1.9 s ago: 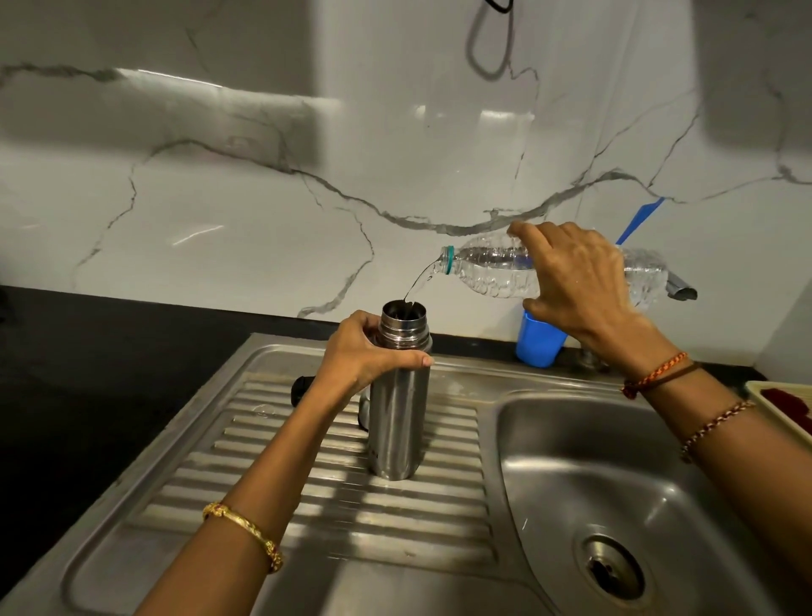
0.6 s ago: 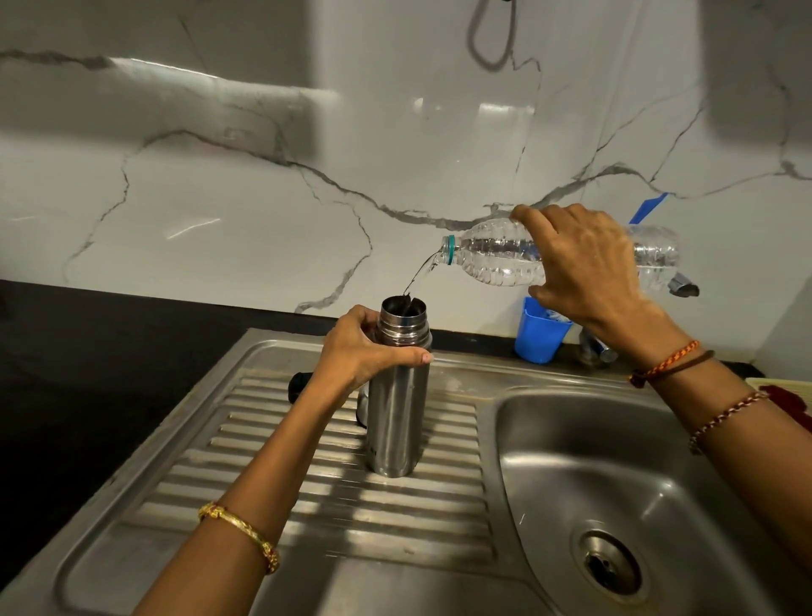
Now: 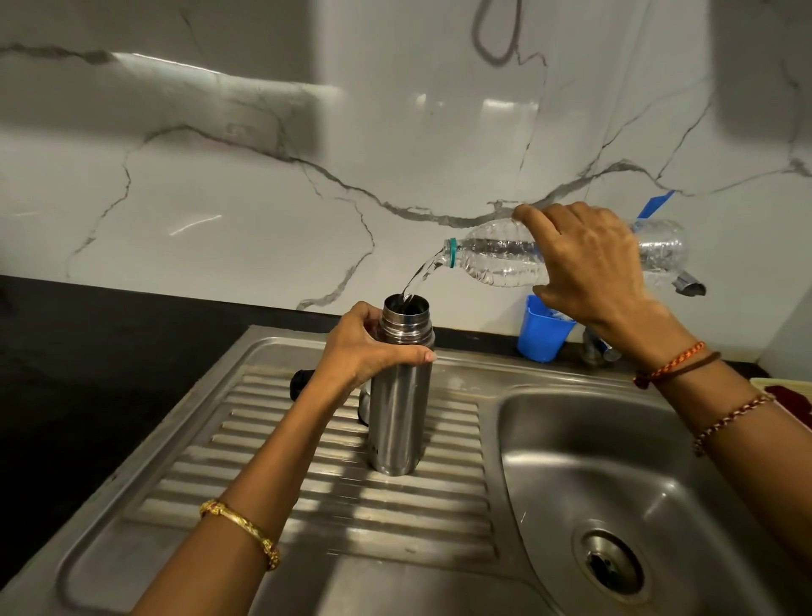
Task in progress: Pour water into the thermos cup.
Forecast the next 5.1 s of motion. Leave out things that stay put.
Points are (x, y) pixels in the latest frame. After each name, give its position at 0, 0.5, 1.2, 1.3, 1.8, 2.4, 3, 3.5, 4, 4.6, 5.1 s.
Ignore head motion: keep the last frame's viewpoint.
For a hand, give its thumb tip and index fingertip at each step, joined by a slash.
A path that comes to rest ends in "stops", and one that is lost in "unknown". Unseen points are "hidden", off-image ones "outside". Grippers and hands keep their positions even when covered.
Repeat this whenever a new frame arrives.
clear plastic water bottle: (568, 250) (571, 247) (567, 242) (565, 243) (561, 239) (536, 221) (484, 200) (481, 200) (503, 380) (428, 475) (530, 469)
teal bottle cap: hidden hidden (294, 500) (294, 500) (294, 500) (294, 500) (294, 500) (294, 500) (294, 500) (288, 490) (501, 408)
left hand: (430, 351)/(392, 315) (429, 350)/(392, 315) (429, 350)/(391, 316) (430, 351)/(392, 317) (429, 352)/(393, 317) (429, 351)/(393, 319) (431, 354)/(392, 322) (432, 353)/(394, 321) (426, 349)/(388, 312) (302, 495)/(297, 468) (502, 406)/(490, 382)
right hand: (556, 277)/(536, 213) (560, 263)/(536, 208) (566, 248)/(526, 206) (566, 248)/(524, 207) (562, 239)/(517, 205) (516, 220)/(472, 208) (469, 216)/(423, 225) (464, 207)/(417, 220) (460, 405)/(489, 332) (390, 510)/(418, 442) (481, 488)/(517, 421)

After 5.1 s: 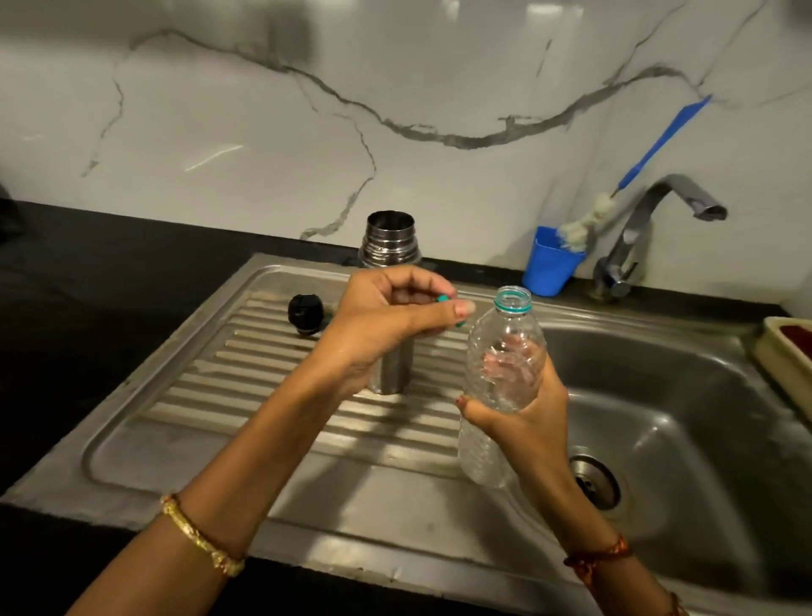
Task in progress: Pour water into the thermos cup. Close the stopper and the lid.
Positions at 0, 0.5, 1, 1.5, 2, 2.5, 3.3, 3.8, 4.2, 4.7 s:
clear plastic water bottle: (501, 385) (573, 358) (568, 354) (574, 331) (530, 317) (495, 232) (463, 218) (452, 226) stops
teal bottle cap: (449, 307) (607, 274) (602, 264) (605, 225) (538, 246) (507, 176) (464, 171) stops
stainless steel thermos: (390, 305) (390, 305) (390, 305) (390, 305) (390, 305) (390, 305) (390, 305) (390, 305) (388, 306) (304, 306)
left hand: (467, 317)/(460, 295) (588, 275)/(596, 248) (596, 264)/(610, 249) (598, 227)/(594, 207) (542, 240)/(550, 231) (513, 177)/(509, 167) (464, 185)/(450, 153) (507, 303)/(506, 285) (426, 291)/(373, 241) (336, 278)/(293, 236)
right hand: (455, 402)/(494, 341) (541, 371)/(582, 313) (547, 380)/(556, 320) (548, 344)/(563, 294) (509, 333)/(522, 296) (473, 251)/(484, 220) (446, 225)/(466, 203) (496, 281)/(493, 278) (360, 357)/(407, 287) (285, 348)/(329, 283)

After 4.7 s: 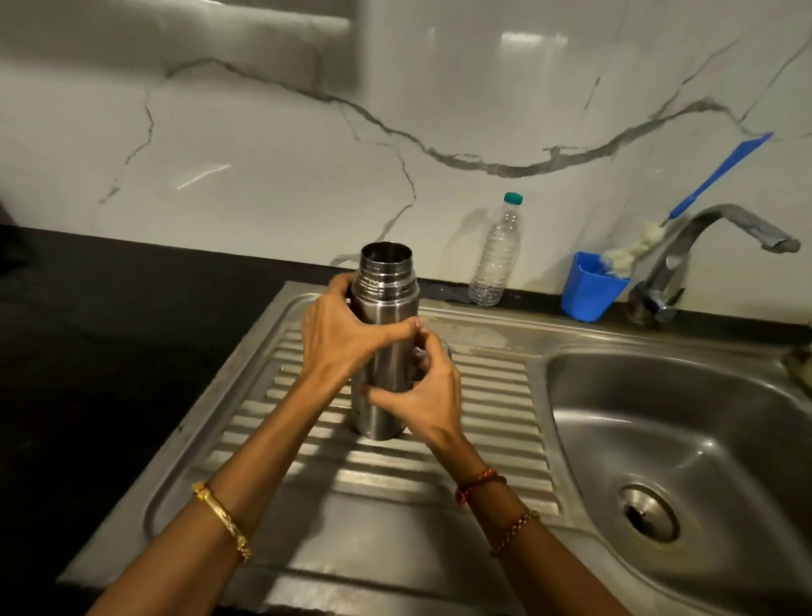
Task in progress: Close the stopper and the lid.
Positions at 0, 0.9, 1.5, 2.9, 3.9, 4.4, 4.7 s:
stainless steel thermos: (383, 345) (341, 334) (344, 339) (336, 358) stops
black thermos stopper: hidden hidden (406, 237) (341, 258) stops
left hand: (423, 317)/(369, 272) (364, 336)/(331, 274) (374, 343)/(333, 281) (380, 336)/(331, 290) (379, 336)/(331, 279) (373, 336)/(331, 277) (378, 335)/(328, 288)
right hand: (361, 390)/(404, 320) (363, 365)/(362, 320) (395, 239)/(406, 216) (313, 263)/(303, 233) (281, 253)/(339, 203) (274, 253)/(343, 235) (335, 284)/(310, 244)

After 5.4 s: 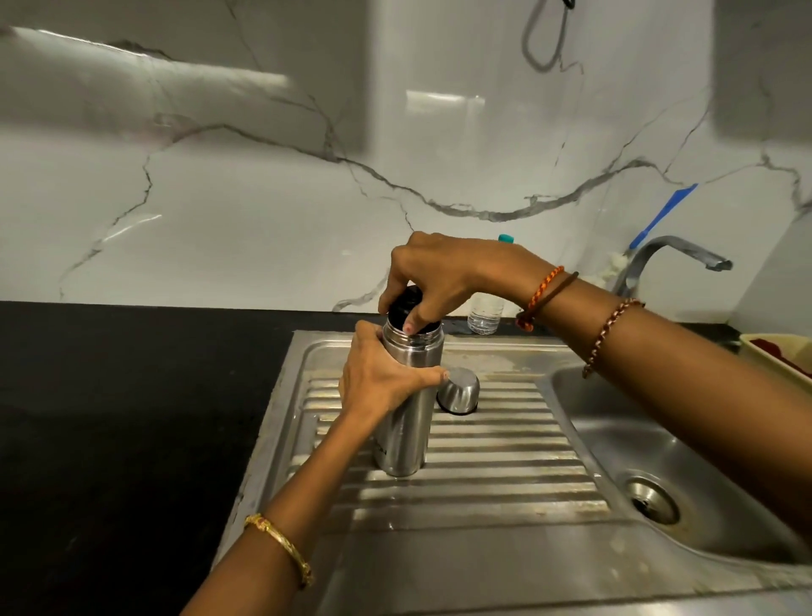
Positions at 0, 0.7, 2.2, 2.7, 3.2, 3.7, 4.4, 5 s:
stainless steel thermos: (407, 399) (406, 402) (405, 405) (388, 386) stops
black thermos stopper: (412, 310) (406, 318) (412, 314) (393, 304) (389, 297) (389, 297) (389, 295) hidden
steel thermos lid cup: (459, 390) (459, 390) (459, 390) (459, 390) (457, 390) (488, 333) (468, 259) (389, 300)
left hand: (451, 369)/(387, 333) (446, 366)/(388, 333) (453, 380)/(393, 341) (431, 357)/(375, 321) (422, 351)/(379, 308) (416, 330)/(370, 287) (410, 333)/(372, 301) (411, 333)/(377, 308)
right hand: (398, 322)/(373, 304) (368, 308)/(373, 293) (443, 358)/(428, 359) (368, 428)/(398, 374) (443, 378)/(451, 343) (485, 314)/(488, 316) (448, 254)/(467, 227) (358, 306)/(372, 260)

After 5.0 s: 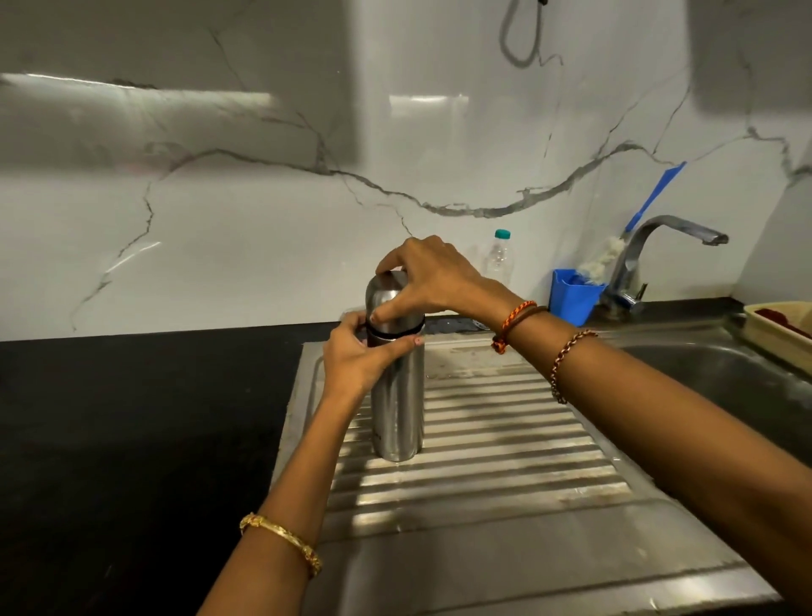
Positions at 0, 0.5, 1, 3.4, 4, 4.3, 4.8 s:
left hand: (419, 335)/(383, 314) (427, 361)/(386, 326) stops
right hand: (366, 313)/(375, 267) (379, 323)/(354, 266) (355, 298)/(375, 269) (368, 312)/(376, 285) (359, 296)/(335, 246) (364, 302)/(375, 285) (371, 311)/(364, 290)

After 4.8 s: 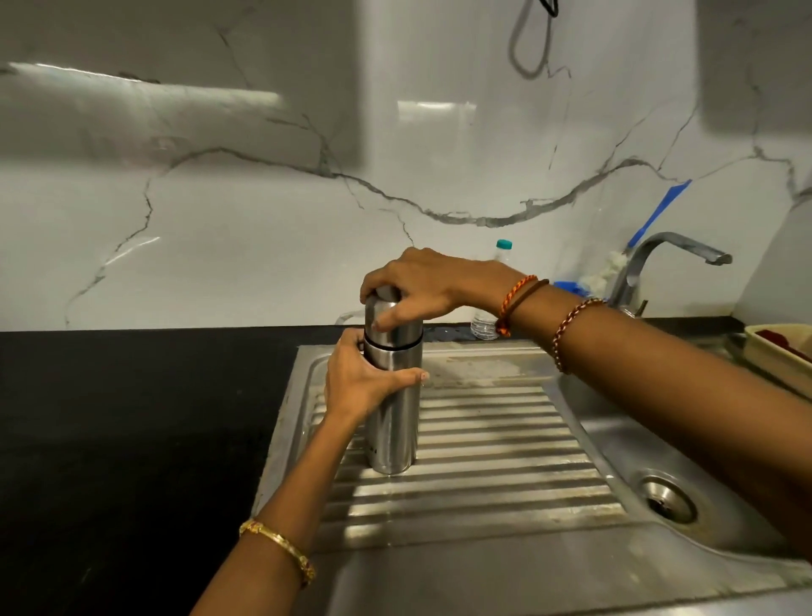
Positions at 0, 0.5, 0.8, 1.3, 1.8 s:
right hand: (367, 319)/(361, 297) (363, 344)/(349, 298) (352, 312)/(368, 293) (372, 347)/(358, 299) (358, 328)/(365, 294)

